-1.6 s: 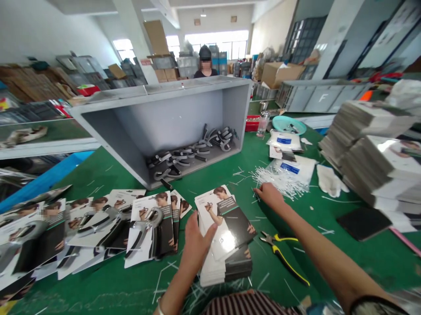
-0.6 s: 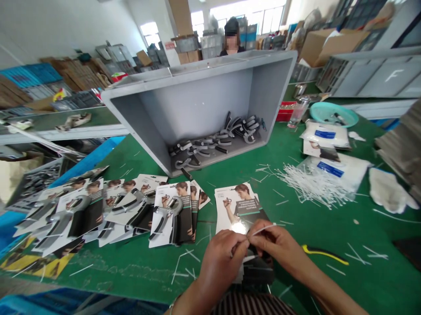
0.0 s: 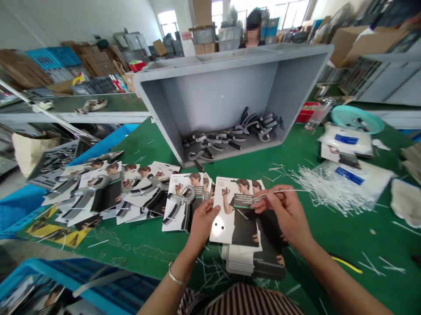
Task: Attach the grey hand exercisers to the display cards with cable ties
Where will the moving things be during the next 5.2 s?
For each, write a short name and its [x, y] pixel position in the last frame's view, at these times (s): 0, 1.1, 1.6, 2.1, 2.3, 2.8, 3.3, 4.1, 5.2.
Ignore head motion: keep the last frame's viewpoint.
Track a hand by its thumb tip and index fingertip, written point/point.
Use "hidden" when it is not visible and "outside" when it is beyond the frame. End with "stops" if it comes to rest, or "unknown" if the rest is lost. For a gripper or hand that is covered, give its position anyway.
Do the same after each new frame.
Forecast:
printed display card: [236, 212] [235, 214] [236, 214] [236, 214] [238, 214] [238, 218] [236, 220] [232, 218] [255, 219]
white cable tie: [276, 192] [240, 203] [240, 204] [240, 203] [243, 200] [244, 204] [244, 204] [238, 216] hidden
left hand: [222, 207]/[221, 202] [226, 215]/[225, 207] unknown
right hand: [269, 195]/[270, 194] [235, 205]/[232, 207] [234, 206]/[232, 208] [236, 204]/[234, 207] [239, 204]/[238, 205] [243, 203]/[241, 204] [243, 205]/[241, 207] [237, 220]/[233, 218] [291, 166]/[290, 168]

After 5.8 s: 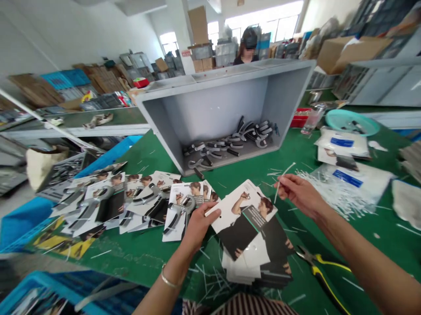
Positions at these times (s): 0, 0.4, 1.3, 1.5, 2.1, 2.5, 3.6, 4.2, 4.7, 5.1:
printed display card: [242, 218] [237, 237] [254, 231] [259, 234] [254, 239] [252, 236] [250, 245] [251, 250] [264, 248] [238, 216]
white cable tie: [282, 179] [263, 219] [252, 209] [259, 200] [245, 204] [236, 208] [235, 215] [233, 227] [242, 225] [232, 236]
left hand: [220, 210]/[219, 206] [223, 210]/[229, 213] [227, 197]/[236, 204] [231, 211]/[234, 209] [224, 220]/[229, 219] [221, 243]/[227, 246] [228, 231]/[232, 225] [224, 232]/[222, 219] [239, 225]/[239, 222] [214, 225]/[211, 219]
right hand: [278, 178]/[277, 182] [249, 212]/[246, 208] [242, 210]/[242, 213] [247, 205]/[247, 208] [237, 209]/[237, 211] [236, 208]/[236, 211] [234, 217]/[232, 220] [231, 233]/[230, 235] [244, 209]/[240, 212] [287, 202]/[282, 198]

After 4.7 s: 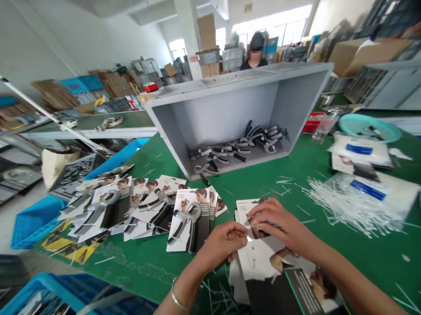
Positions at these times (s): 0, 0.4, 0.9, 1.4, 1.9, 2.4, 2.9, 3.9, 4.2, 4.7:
printed display card: [283, 276] [249, 230] [267, 241] stops
grey hand exerciser: [203, 172] [203, 172] [203, 172] [201, 173] [256, 235] [266, 234] [269, 241] [267, 239] [267, 239] [268, 231]
white cable tie: [253, 241] [242, 252] [283, 268] [283, 268] [283, 268] [283, 268] [283, 268] [283, 268] [283, 268] [273, 268]
left hand: [250, 241]/[250, 236] [222, 238]/[219, 231] [214, 217]/[216, 216] [208, 170]/[206, 170] [270, 230]/[274, 226] [245, 233]/[246, 223] [265, 224]/[269, 223] [266, 229]/[269, 229] [266, 232]/[270, 232] [281, 254]/[283, 257]
right hand: [257, 224]/[251, 226] [303, 217]/[297, 211] [292, 232]/[287, 224] [302, 241]/[299, 236] [282, 245]/[294, 246] [283, 246]/[291, 250] [273, 244]/[272, 246] [268, 239]/[271, 246] [269, 235]/[270, 241] [272, 228]/[267, 221]

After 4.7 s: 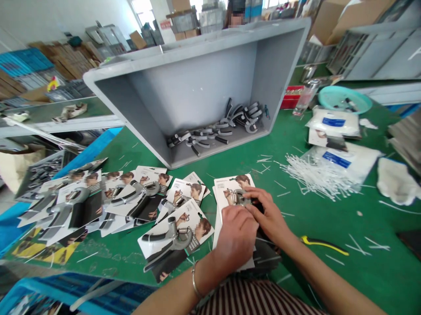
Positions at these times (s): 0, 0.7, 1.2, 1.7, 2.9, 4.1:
grey hand exerciser: [242, 207] [238, 219] [235, 219] [237, 212] [236, 209] [236, 209]
white cable tie: [248, 238] [236, 240] [231, 234] [234, 226] [236, 231] [235, 232]
left hand: [254, 226]/[257, 228] [228, 239]/[231, 230] [226, 231]/[226, 233] [233, 229]/[236, 226] [235, 231]/[238, 231] [236, 234]/[239, 232]
right hand: [248, 204]/[243, 199] [247, 246]/[242, 244] [242, 240]/[232, 238] [241, 228]/[242, 228] [239, 230]/[244, 234] [239, 232]/[245, 237]

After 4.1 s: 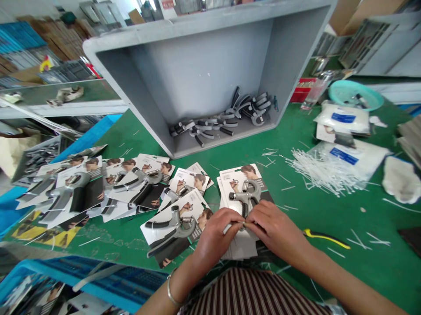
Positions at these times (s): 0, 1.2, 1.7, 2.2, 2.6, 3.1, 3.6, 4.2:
printed display card: [244, 201] [247, 206] [237, 210] [233, 208] [243, 212] [244, 211] [241, 205] [251, 202]
grey hand exerciser: [245, 199] [247, 207] [235, 210] [231, 211] [240, 214] [241, 215] [242, 204] [250, 201]
yellow and black cutting pliers: [313, 239] [313, 239] [305, 248] [289, 266] [285, 272] [281, 245] [270, 257] [259, 269]
white cable tie: [241, 222] [232, 217] [218, 229] [217, 236] [230, 232] [231, 234] hidden hidden
left hand: [242, 225]/[246, 223] [227, 217]/[224, 202] [218, 210]/[215, 203] [216, 212]/[210, 203] [228, 210]/[223, 197] [230, 212]/[227, 198] [225, 201]/[223, 193] [226, 204]/[228, 196]
right hand: [245, 223]/[251, 228] [304, 255]/[307, 223] unknown

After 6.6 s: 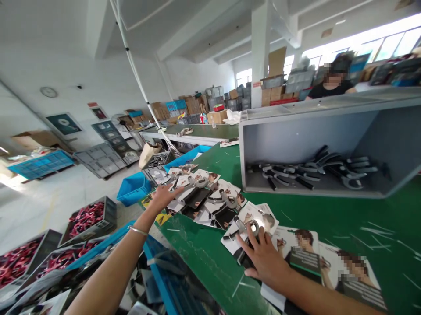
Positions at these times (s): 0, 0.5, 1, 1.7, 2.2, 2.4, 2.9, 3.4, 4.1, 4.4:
printed display card: [251, 231] [236, 222] [235, 225] [235, 225] [235, 225] [235, 224] [234, 223] [239, 225] stops
grey hand exerciser: [250, 229] [234, 222] [233, 224] [233, 224] [233, 224] [233, 225] [232, 225] [238, 225] stops
printed display card: [296, 262] [296, 262] [268, 265] [254, 301] [340, 312] outside outside [337, 274] [357, 290] [360, 293]
left hand: [188, 187]/[181, 185] [185, 173]/[186, 175] [170, 190]/[170, 190] [245, 256]/[250, 248] [302, 257]/[303, 244] [258, 227]/[260, 213] [257, 230]/[264, 221] [311, 257]/[304, 251] [375, 300]/[379, 304] [329, 268]/[331, 276]
right hand: [252, 269]/[237, 234] [227, 249]/[216, 225] [274, 265]/[268, 237] [267, 250]/[266, 252] [392, 279]/[384, 262] outside outside outside [375, 302]/[380, 309] outside/[401, 273]

